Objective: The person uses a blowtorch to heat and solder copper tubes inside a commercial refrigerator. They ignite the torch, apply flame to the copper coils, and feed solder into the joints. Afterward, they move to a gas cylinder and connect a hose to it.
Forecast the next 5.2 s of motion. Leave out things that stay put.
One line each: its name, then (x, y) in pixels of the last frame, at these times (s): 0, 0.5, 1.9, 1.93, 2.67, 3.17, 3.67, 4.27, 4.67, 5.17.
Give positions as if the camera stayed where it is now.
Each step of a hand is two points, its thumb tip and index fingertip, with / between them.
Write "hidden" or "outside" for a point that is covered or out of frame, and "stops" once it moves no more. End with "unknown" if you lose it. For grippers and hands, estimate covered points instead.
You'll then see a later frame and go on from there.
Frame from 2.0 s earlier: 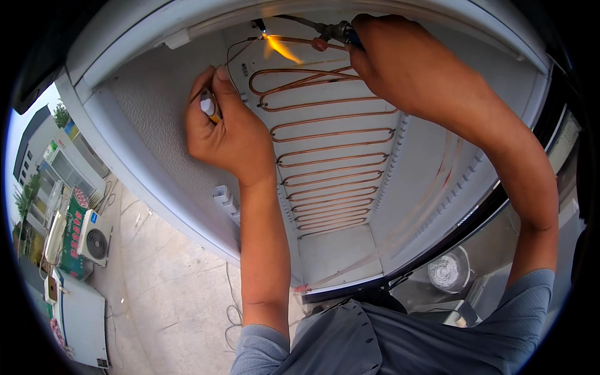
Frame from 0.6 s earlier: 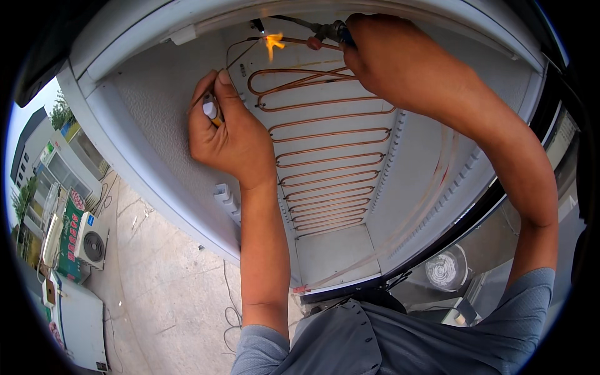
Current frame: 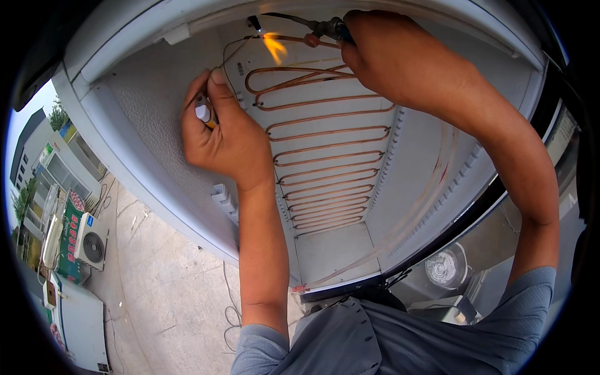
right hand: (352, 47)/(365, 50) (356, 48)/(369, 51) (358, 47)/(368, 50) (357, 47)/(369, 49) (358, 50)/(366, 54) (360, 51)/(367, 55) (360, 54)/(367, 58) (363, 52)/(372, 57) (359, 47)/(368, 52) (358, 44)/(367, 48)

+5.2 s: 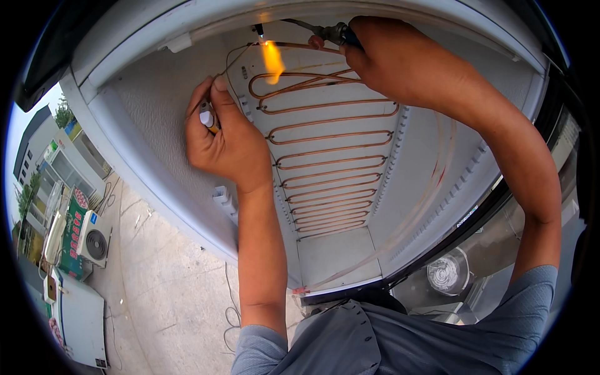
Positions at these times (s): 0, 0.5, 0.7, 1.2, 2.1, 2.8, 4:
thin solder rod: (232, 63) (235, 61) (236, 60) (235, 59) (245, 56) (238, 58) (240, 65)
yellow and white lighter: (208, 118) (213, 115) (214, 113) (214, 113) (223, 101) (212, 112) (218, 109)
left hand: (221, 80)/(214, 81) (223, 78)/(215, 76) (222, 78)/(215, 75) (223, 77)/(216, 73) (234, 71)/(228, 65) (225, 75)/(220, 75) (230, 77)/(226, 77)

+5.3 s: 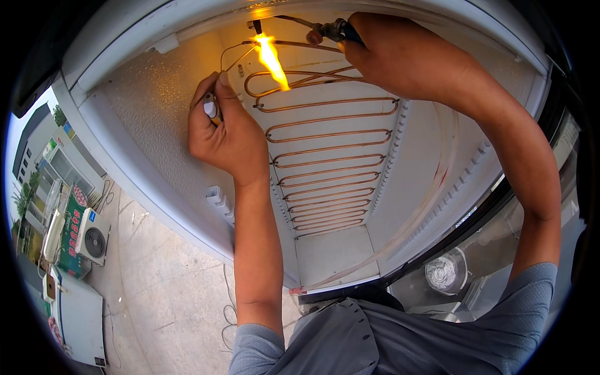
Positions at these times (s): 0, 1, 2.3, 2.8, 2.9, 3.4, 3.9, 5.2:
blowtorch with blue handle: (332, 30) (330, 30) (331, 30) (340, 37) (354, 45) (421, 91) (438, 115) (348, 50)
thin solder rod: (238, 60) (239, 61) (243, 59) (233, 63) (230, 64) (242, 87) (279, 109) (246, 77)
yellow and white lighter: (212, 110) (214, 110) (219, 106) (215, 115) (213, 115) (233, 151) (282, 169) (257, 130)
left hand: (223, 75)/(220, 76) (224, 78)/(221, 76) (229, 75)/(225, 73) (223, 79)/(217, 76) (221, 81)/(216, 78) (238, 112)/(232, 107) (283, 140)/(274, 132) (255, 100)/(244, 90)
right hand: (361, 44)/(369, 50) (359, 45)/(370, 54) (362, 46)/(373, 57) (365, 56)/(378, 52) (375, 67)/(389, 66) (431, 113)/(445, 122) (444, 139)/(453, 147) (367, 69)/(385, 69)

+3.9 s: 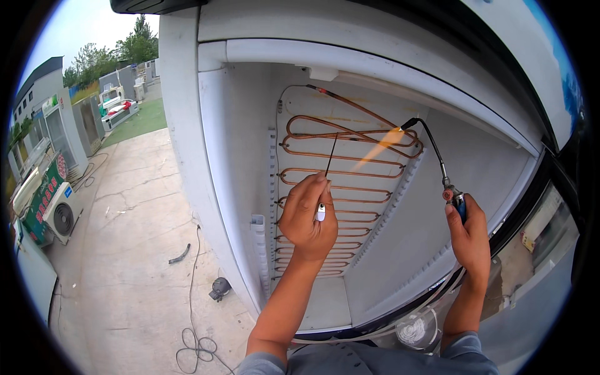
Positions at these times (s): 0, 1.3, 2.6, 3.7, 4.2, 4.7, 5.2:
blowtorch with blue handle: (448, 186) (398, 122) (391, 117) (400, 122) (395, 119) (398, 125) (451, 189)
thin solder rod: (331, 157) (314, 120) (315, 110) (314, 111) (314, 106) (311, 103) (313, 123)
yellow and white lighter: (321, 212) (312, 171) (308, 160) (305, 162) (302, 153) (296, 149) (287, 182)
left hand: (326, 186)/(324, 177) (315, 143)/(312, 132) (312, 133)/(308, 124) (310, 133)/(307, 125) (308, 126)/(305, 119) (305, 120)/(301, 111) (299, 148)/(296, 142)
right hand: (450, 205)/(455, 212) (410, 142)/(422, 145) (404, 135)/(414, 141) (411, 141)/(422, 144) (406, 141)/(417, 143) (411, 145)/(419, 149) (452, 206)/(455, 213)

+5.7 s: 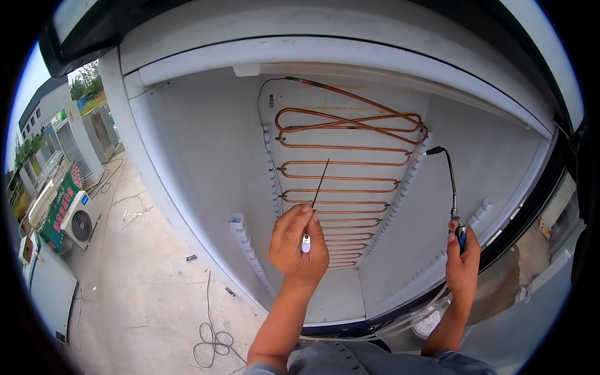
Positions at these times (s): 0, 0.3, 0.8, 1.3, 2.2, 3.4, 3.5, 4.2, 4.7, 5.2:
blowtorch with blue handle: (456, 218) (463, 228) (466, 230) (456, 201) (377, 97) stops
thin solder rod: (320, 186) (333, 213) (339, 237) (341, 237) (296, 127) (286, 105) (286, 105) (285, 103) (289, 100) (289, 97)
yellow and white lighter: (306, 244) (325, 269) (335, 287) (332, 292) (276, 183) (265, 147) (265, 146) (266, 139) (268, 137) (268, 134)
left hand: (312, 214)/(309, 207) (331, 242)/(327, 236) (341, 264)/(333, 258) (339, 266)/(332, 261) (287, 154)/(280, 145) (278, 123)/(272, 119) (279, 123)/(272, 118) (279, 117)/(274, 112) (282, 115)/(276, 110) (282, 111)/(277, 106)
right hand: (453, 235)/(451, 231) (457, 246)/(456, 247) (460, 246)/(460, 252) (460, 219)/(452, 213) (395, 120)/(407, 126) (390, 109)/(399, 118) (390, 109)/(399, 118) (385, 113)/(396, 120) (387, 114)/(398, 122) (393, 116)/(404, 127)

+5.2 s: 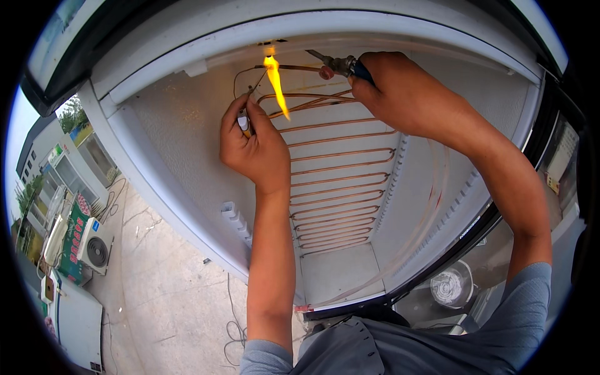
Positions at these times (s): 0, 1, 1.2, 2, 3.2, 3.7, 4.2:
blowtorch with blue handle: (339, 66) (372, 79) (374, 84) (370, 84) (417, 123) (433, 200) (444, 274)
thin solder rod: (257, 84) (260, 85) (259, 84) hidden (283, 166) (300, 267) (303, 311)
yellow and white lighter: (244, 123) (247, 124) (246, 125) hidden (265, 236) (295, 318) (289, 341)
right hand: (362, 82)/(378, 91) (395, 102)/(405, 105) (393, 107)/(406, 108) (391, 108)/(403, 108) (422, 146)/(430, 156) (427, 212)/(428, 223) (434, 283)/(434, 289)

